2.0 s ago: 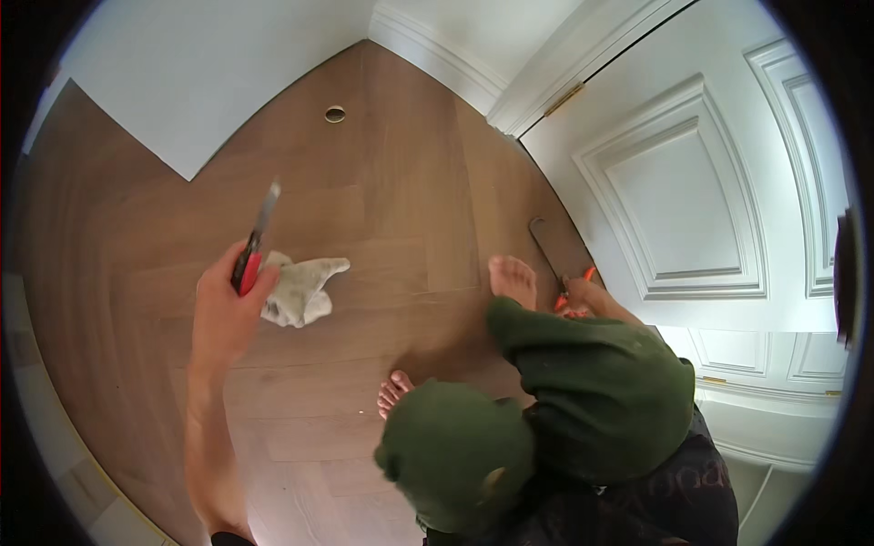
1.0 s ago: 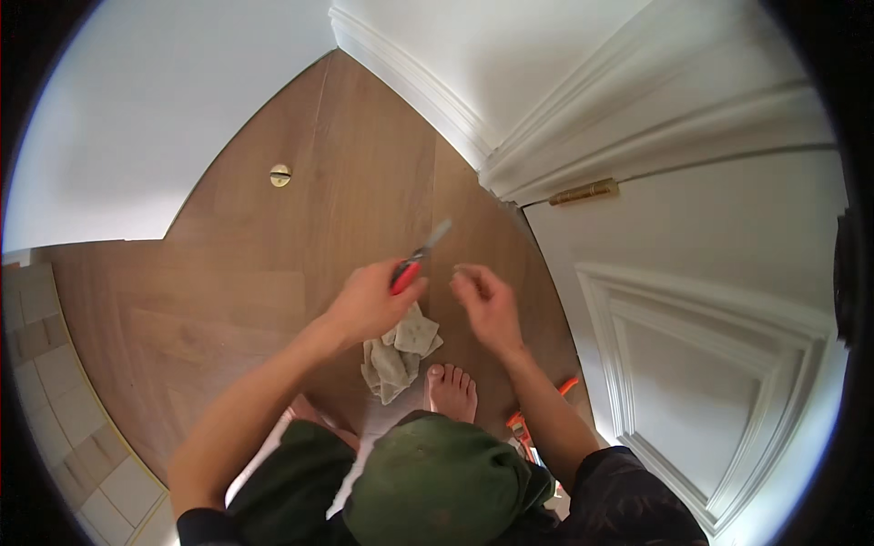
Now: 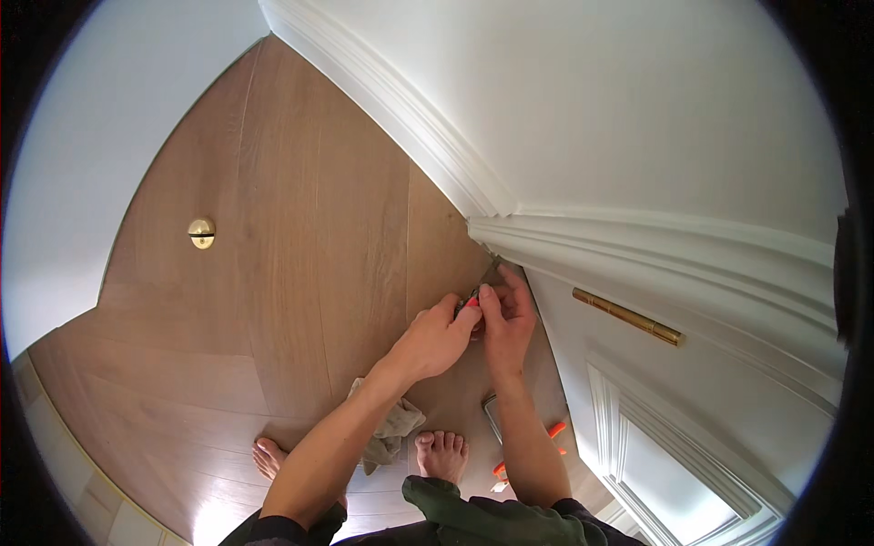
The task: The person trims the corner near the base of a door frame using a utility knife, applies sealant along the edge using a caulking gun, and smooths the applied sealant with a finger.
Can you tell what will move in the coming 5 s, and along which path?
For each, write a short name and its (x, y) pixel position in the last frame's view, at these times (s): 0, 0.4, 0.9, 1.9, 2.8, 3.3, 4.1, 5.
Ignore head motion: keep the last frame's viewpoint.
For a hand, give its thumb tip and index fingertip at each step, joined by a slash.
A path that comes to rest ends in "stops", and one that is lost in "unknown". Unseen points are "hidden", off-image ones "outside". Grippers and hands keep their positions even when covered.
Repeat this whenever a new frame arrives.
red and black utility knife: (472, 299) (482, 313) (472, 323) (444, 291) (471, 308) hidden hidden hidden
left hand: (470, 303)/(456, 319) (472, 298)/(471, 334) (463, 304)/(464, 330) (453, 291)/(433, 315) (465, 291)/(453, 318) (479, 297)/(481, 312) (489, 298)/(494, 317) (488, 307)/(491, 319)
right hand: (484, 287)/(497, 266) (488, 275)/(494, 269) (480, 281)/(484, 274) (476, 270)/(466, 276) (484, 269)/(481, 265) (491, 272)/(493, 265) (496, 268)/(499, 260) (494, 277)/(496, 269)

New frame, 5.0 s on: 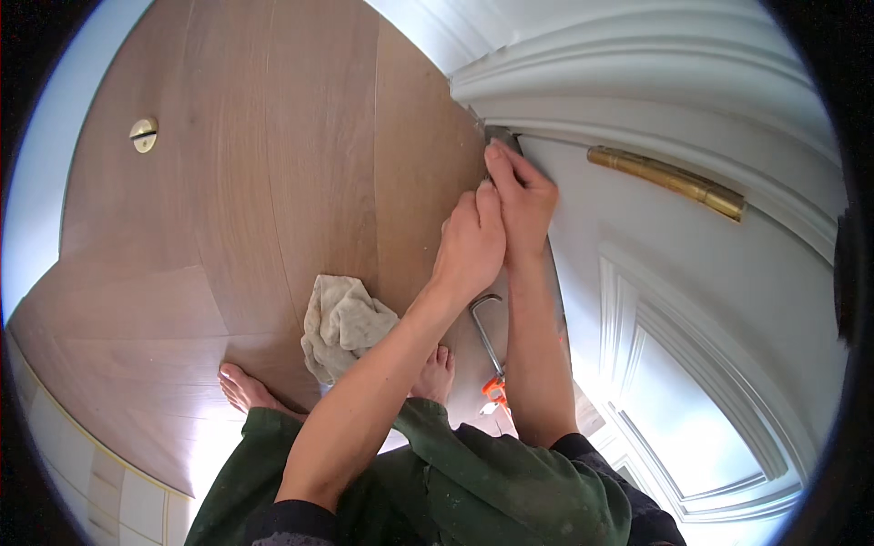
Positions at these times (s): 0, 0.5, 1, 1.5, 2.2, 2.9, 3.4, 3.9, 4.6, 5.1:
red and black utility knife: hidden (431, 141) (422, 118) (437, 129) (439, 136) (436, 152) (448, 164) (427, 162) (432, 168) (429, 159)
left hand: (486, 181)/(489, 202) (443, 141)/(412, 154) (440, 122)/(400, 140) (439, 135)/(405, 153) (446, 142)/(407, 163) (442, 159)/(402, 174) (455, 171)/(422, 179) (439, 173)/(404, 167) (438, 183)/(408, 167) (439, 166)/(406, 159)
right hand: (493, 148)/(495, 143) (473, 128)/(461, 141) (473, 115)/(454, 133) (467, 118)/(448, 144) (476, 129)/(455, 150) (465, 140)/(448, 157) (476, 147)/(460, 158) (452, 143)/(440, 159) (460, 148)/(447, 164) (455, 136)/(443, 153)

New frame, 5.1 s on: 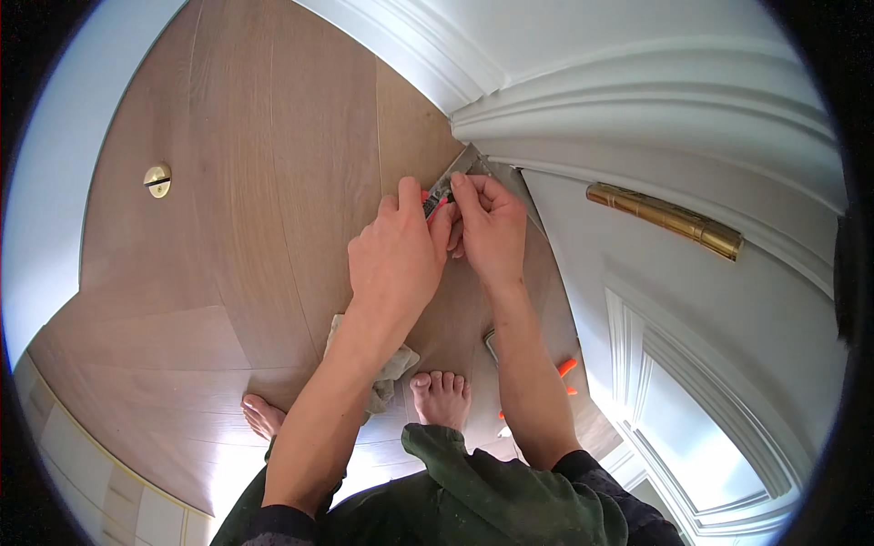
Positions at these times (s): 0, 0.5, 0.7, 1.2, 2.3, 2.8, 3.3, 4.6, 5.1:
red and black utility knife: (434, 202) (519, 270) (518, 206) (495, 166) (497, 171) (488, 188) (489, 181) (486, 211) (502, 235)
left hand: (444, 210)/(412, 203) (523, 275)/(518, 253) (497, 262)/(495, 235) (364, 219)/(370, 205) (369, 223)/(377, 211) (371, 225)/(377, 214) (378, 237)/(382, 226) (378, 232)/(382, 219) (379, 229)/(383, 219)
right hand: (458, 177)/(448, 193) (514, 224)/(511, 216) (522, 205)/(527, 200) (505, 167)/(518, 179) (509, 179)/(523, 187) (501, 196)/(510, 206) (488, 195)/(500, 209) (468, 180)/(481, 201) (486, 179)/(496, 196)

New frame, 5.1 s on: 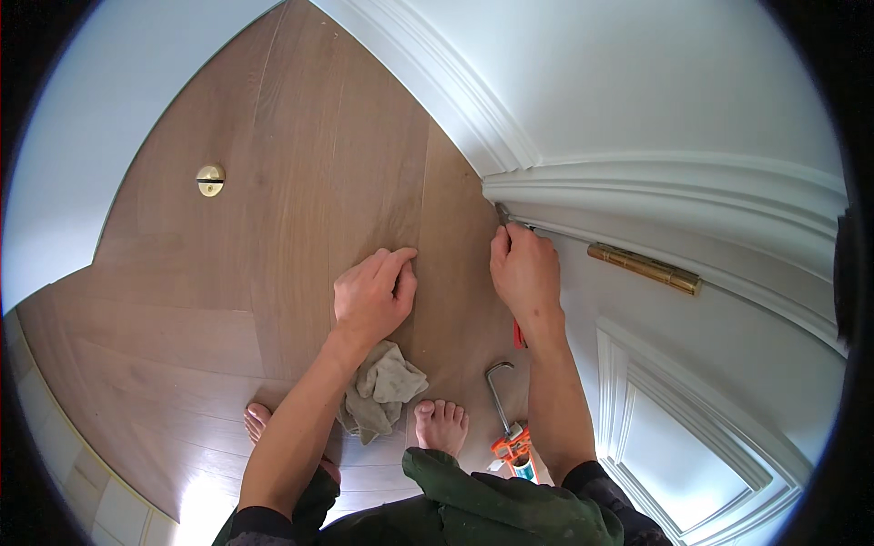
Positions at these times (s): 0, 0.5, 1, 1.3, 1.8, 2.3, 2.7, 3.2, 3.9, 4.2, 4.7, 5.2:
red and black utility knife: (511, 280) (513, 326) (522, 361) (510, 354) (484, 366) (416, 353) (356, 396) stops
orange caulking gun with sealant tube: (516, 446) (516, 446) (516, 446) (516, 446) (516, 446) (516, 446) (516, 446) (504, 434) (499, 469) (491, 451) (521, 489) outside
left hand: (405, 265)/(411, 256) (401, 268)/(406, 251) (476, 323)/(477, 312) (494, 261)/(504, 220) (493, 281)/(492, 264) (382, 384)/(370, 353) (314, 389)/(305, 366) (383, 426)/(374, 397) (345, 437)/(365, 406) (283, 433)/(300, 395) (310, 405)/(350, 351) outside/(481, 524)
right hand: (500, 232)/(506, 247) (499, 255)/(504, 274) (525, 321)/(514, 335) (512, 308)/(499, 321) (487, 324)/(474, 331) (446, 329)/(425, 318) (421, 378)/(416, 364) (515, 455)/(490, 448) (517, 476)/(509, 465) (516, 462)/(496, 457) (553, 499)/(541, 492) outside

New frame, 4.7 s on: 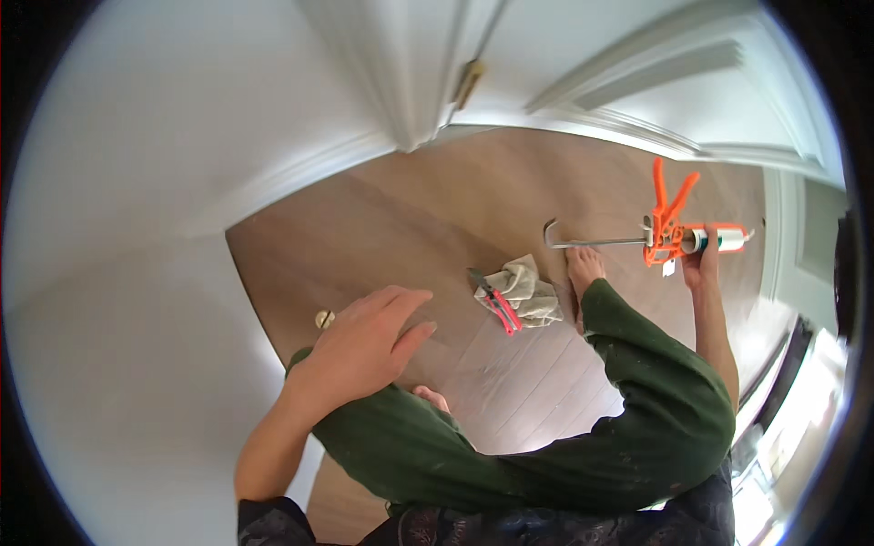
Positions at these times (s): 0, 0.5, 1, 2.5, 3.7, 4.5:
red and black utility knife: (497, 303) (497, 303) (497, 303) (496, 307) (508, 317) (508, 317)
orange caulking gun with sealant tube: (679, 239) (710, 410) (564, 361) (597, 434) (610, 430) (620, 422)
left hand: (426, 332)/(421, 297) (643, 300)/(625, 299) (521, 200)/(534, 229) (490, 299)/(494, 303) (502, 272)/(498, 258) (499, 274)/(494, 275)
right hand: (708, 221)/(698, 225) (716, 366)/(703, 364) (674, 442)/(683, 412) (564, 499)/(570, 470) (578, 497)/(590, 464) (588, 492)/(598, 457)

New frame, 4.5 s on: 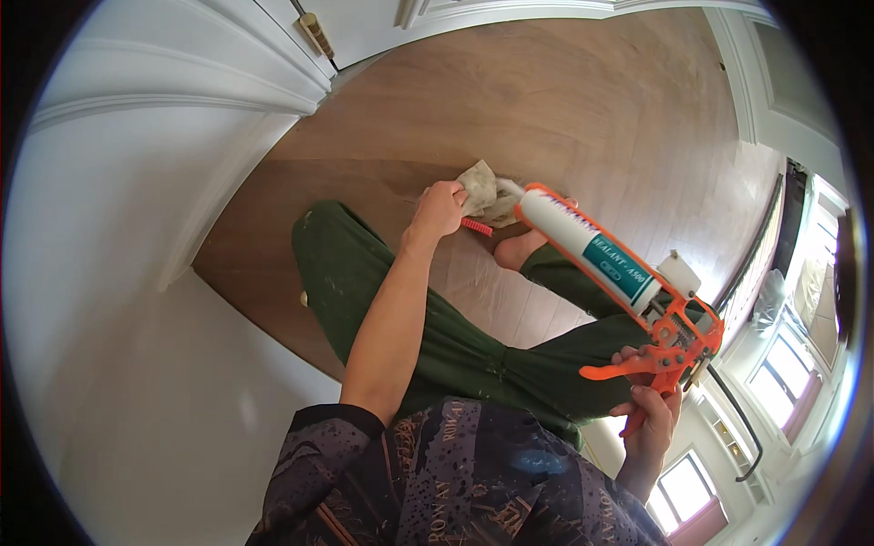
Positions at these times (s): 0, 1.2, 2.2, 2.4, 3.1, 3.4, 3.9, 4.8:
beige cloth rag: (485, 195) (551, 182) stops
orange caulking gun with sealant tube: (651, 303) (510, 218) (494, 230) (505, 223) (495, 232) (495, 234) (483, 240) (491, 238)
left hand: (465, 191)/(462, 195) (362, 80)/(385, 77) (358, 77)/(378, 79) unknown
right hand: (643, 390)/(640, 348) (495, 281)/(475, 284) (566, 333)/(466, 291) (569, 331)/(466, 286) (571, 336)/(465, 292) (572, 340)/(464, 294) (559, 345)/(452, 301) (574, 343)/(457, 303)

